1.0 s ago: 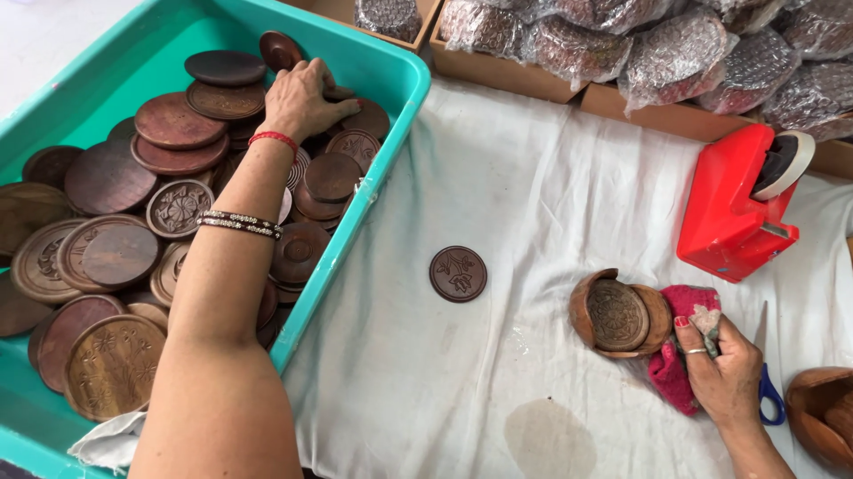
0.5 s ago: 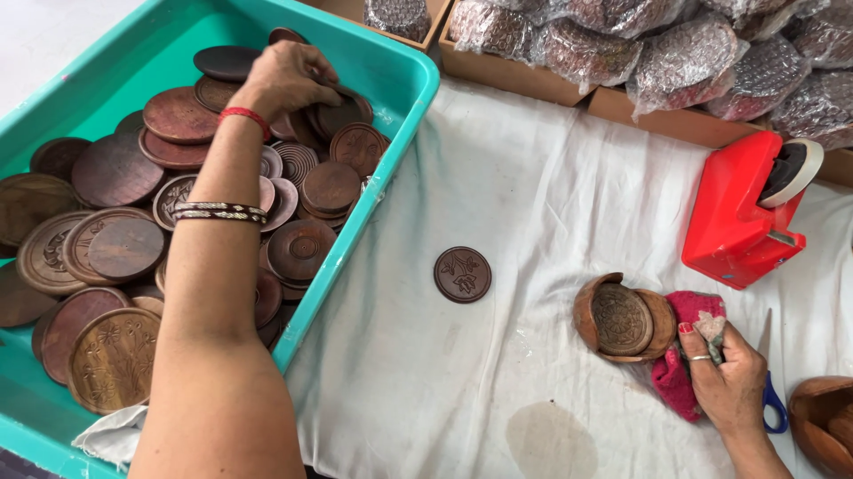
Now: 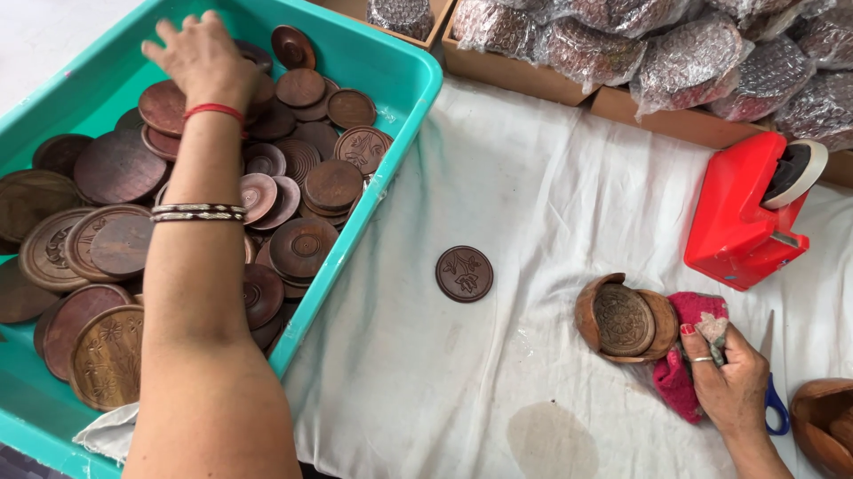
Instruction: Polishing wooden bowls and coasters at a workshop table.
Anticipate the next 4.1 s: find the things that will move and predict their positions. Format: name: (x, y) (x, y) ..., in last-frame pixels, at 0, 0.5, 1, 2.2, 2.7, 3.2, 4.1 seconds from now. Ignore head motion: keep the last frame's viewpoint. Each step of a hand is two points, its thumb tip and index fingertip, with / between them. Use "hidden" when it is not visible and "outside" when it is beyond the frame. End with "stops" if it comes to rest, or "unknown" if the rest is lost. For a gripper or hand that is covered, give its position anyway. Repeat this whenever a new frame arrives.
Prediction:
dark brown round wooden coaster: hidden hidden (337, 146) (332, 69) (334, 113) (345, 148) (321, 63)
small carved brown wooden coaster: (363, 150) (363, 150) (367, 141) (329, 145) (329, 145) hidden hidden
small dark wooden coaster: (350, 109) (384, 120) (359, 115) stops
left hand: (243, 60)/(231, 45) (390, 150)/(367, 95) (374, 158)/(366, 98) (350, 72)/(342, 40) (346, 129)/(358, 101) (349, 170)/(351, 125) (335, 81)/(313, 34)

